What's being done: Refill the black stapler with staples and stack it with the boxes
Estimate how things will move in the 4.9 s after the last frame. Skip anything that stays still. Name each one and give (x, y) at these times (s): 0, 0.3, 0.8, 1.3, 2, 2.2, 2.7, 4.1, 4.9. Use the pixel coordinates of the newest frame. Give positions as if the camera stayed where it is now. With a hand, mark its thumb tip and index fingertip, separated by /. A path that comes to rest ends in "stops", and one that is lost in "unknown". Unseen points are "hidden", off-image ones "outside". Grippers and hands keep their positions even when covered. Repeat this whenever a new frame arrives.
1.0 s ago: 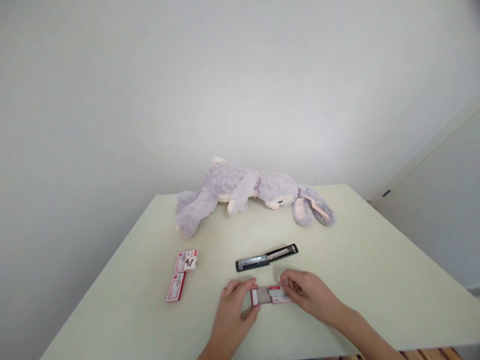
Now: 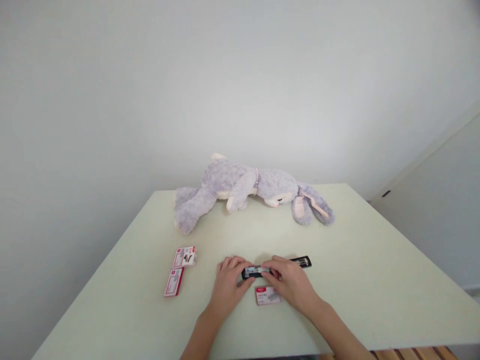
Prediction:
black stapler: (275, 268) (276, 271) (277, 271) (274, 271) (265, 260) (280, 267) (267, 280) stops
pink and white sliding staple box: (267, 296) (267, 296) (267, 296) (267, 296) (261, 291) (260, 289) (256, 286) hidden hidden
red-bordered staple box: (173, 282) (173, 282) (173, 282) (173, 282) (173, 282) (173, 282) (173, 282) (257, 295) (256, 293)
red-bordered staple box: (179, 258) (179, 258) (179, 258) (179, 258) (179, 258) (179, 258) (179, 258) (179, 258) (182, 276)
left hand: (253, 279)/(255, 268) (255, 284)/(257, 272) (254, 284)/(257, 273) (254, 283)/(257, 273) (268, 318)/(289, 315) (242, 307)/(268, 280) (253, 301)/(255, 260) (260, 311)/(262, 287) (177, 288)/(181, 267)
right hand: (265, 274)/(261, 273) (263, 276)/(259, 278) (271, 294)/(265, 280) (290, 265)/(288, 258) (262, 260)/(266, 254) (269, 255)/(278, 255) (263, 264)/(265, 267) stops

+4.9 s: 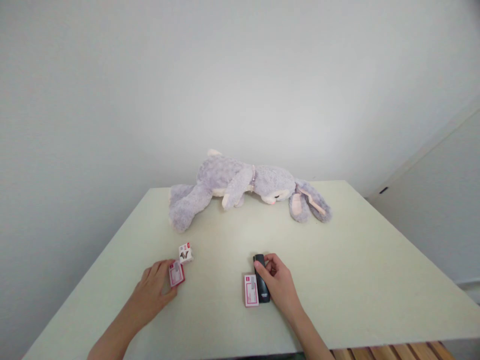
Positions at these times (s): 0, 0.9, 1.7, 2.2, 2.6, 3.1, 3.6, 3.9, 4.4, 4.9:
black stapler: (262, 279) (261, 276) (261, 276) (264, 277) (307, 263) (320, 258) stops
red-bordered staple box: (176, 273) (250, 284) (250, 285) (254, 286) (298, 271) (311, 266) stops
small white square box: (185, 252) (185, 252) (242, 256) (250, 261) (290, 249) (302, 244) stops
left hand: (172, 285)/(176, 264) (257, 310)/(255, 265) (239, 257)/(240, 246) (243, 284)/(252, 261) (292, 278)/(297, 253) (297, 271)/(292, 243) (236, 289)/(239, 266) stops
right hand: (258, 263)/(261, 265) (278, 265)/(269, 264) (266, 310)/(268, 267) (264, 302)/(259, 265) (307, 286)/(298, 264) (331, 283)/(332, 259) (265, 293)/(263, 291) (261, 292)/(252, 269) stops

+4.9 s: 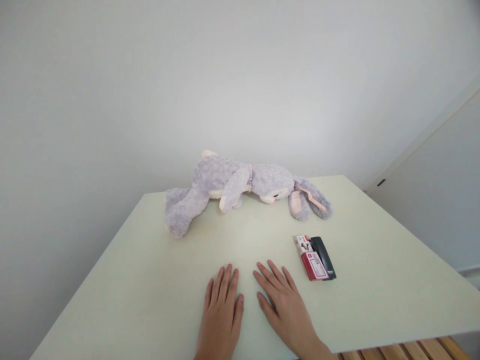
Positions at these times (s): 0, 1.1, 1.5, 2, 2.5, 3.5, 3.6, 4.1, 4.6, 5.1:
black stapler: (323, 258) (323, 258) (323, 258) (323, 258) (323, 258) (318, 257) (306, 261) (256, 275) (283, 277) (282, 275)
red-bordered staple box: (315, 266) (315, 266) (315, 266) (315, 266) (315, 266) (312, 267) (299, 270) (239, 286) (215, 259) (205, 286)
small white square box: (304, 244) (304, 244) (304, 244) (304, 244) (304, 244) (302, 243) (292, 245) (234, 262) (235, 259) (235, 259)
left hand: (238, 299)/(239, 272) (240, 296)/(240, 271) (239, 297)/(239, 271) (239, 297)/(239, 271) (238, 298)/(239, 271) (304, 248)/(300, 254) (295, 249)/(290, 256) (239, 269)/(234, 265) (218, 258)/(215, 247) (206, 290)/(213, 269)

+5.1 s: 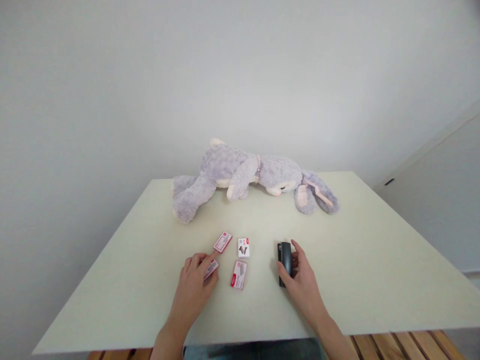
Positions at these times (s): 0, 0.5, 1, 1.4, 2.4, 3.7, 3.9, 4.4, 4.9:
black stapler: (285, 263) (292, 271) (255, 267) (272, 260) (272, 259) (272, 259) (272, 259) (266, 260) (256, 255)
pink and white sliding staple box: (239, 274) (241, 271) (244, 282) (247, 292) (265, 285) (266, 284) (260, 283) stops
left hand: (211, 272)/(218, 254) (247, 269)/(243, 249) (255, 303)/(261, 274) (247, 299)/(255, 274) (243, 297)/(246, 277) (241, 288)/(242, 281) (249, 285)/(252, 283) (257, 293)/(254, 269) (255, 295)/(257, 279)
right hand: (281, 261)/(292, 242) (296, 278)/(292, 260) (246, 270)/(242, 257) (308, 246)/(298, 238) (283, 277)/(285, 280) (286, 280)/(288, 291) (275, 281)/(277, 293) (280, 260)/(279, 255) (259, 263)/(262, 259)

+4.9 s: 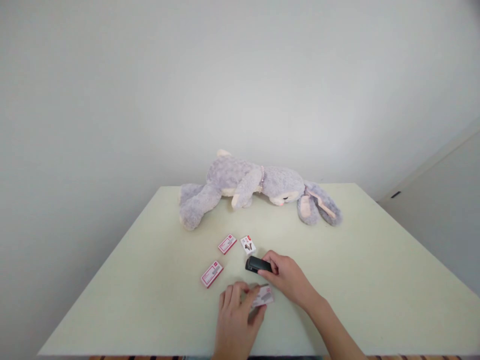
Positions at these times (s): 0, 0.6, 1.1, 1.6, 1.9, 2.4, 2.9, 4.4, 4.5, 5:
black stapler: (259, 265) (266, 264) (269, 250) (256, 267) (243, 270) (207, 268) stops
pink and white sliding staple box: (263, 296) (215, 280) (234, 275) (234, 275) (234, 275) hidden hidden (193, 274) stops
red-bordered staple box: (227, 243) (227, 243) (230, 250) (235, 242) (225, 247) (189, 249) stops
red-bordered staple box: (211, 273) (211, 267) hidden hidden hidden hidden hidden (183, 275) stops
small white square box: (248, 244) (248, 244) (248, 244) (243, 248) (233, 251) (198, 251) stops
left hand: (257, 306)/(259, 289) (221, 275)/(216, 251) (238, 274)/(232, 259) (243, 262)/(242, 244) (231, 272)/(232, 251) (194, 270)/(197, 251) (194, 268)/(192, 250) (255, 282)/(257, 259) (256, 282)/(257, 259) unknown
right hand: (262, 272)/(265, 269) (271, 270)/(274, 268) (269, 252)/(274, 253) (258, 266)/(257, 268) (244, 270)/(243, 273) (206, 269)/(207, 269) (205, 267)/(205, 264) (268, 283)/(261, 259) (268, 283)/(260, 259) unknown

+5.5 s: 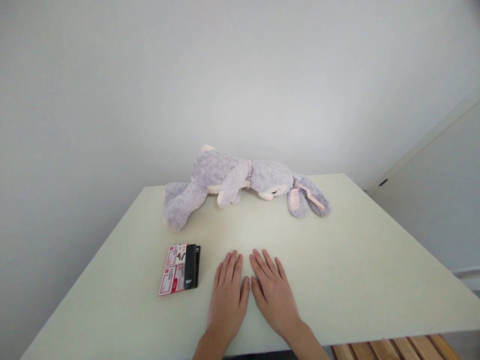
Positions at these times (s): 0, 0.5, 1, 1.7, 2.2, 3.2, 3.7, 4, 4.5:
black stapler: (192, 266) (192, 266) (192, 266) (192, 266) (223, 252) (261, 251) stops
pink and white sliding staple box: (179, 278) (179, 278) (179, 278) (179, 278) (179, 278) (179, 278) (240, 290) (259, 287) (261, 282)
right hand: (257, 279)/(250, 256) (256, 280)/(249, 256) (257, 280)/(249, 256) (219, 260)/(221, 243) (228, 261)/(218, 243) (300, 244)/(290, 239) (262, 286)/(257, 290) (270, 278)/(277, 290) (274, 277)/(278, 288)

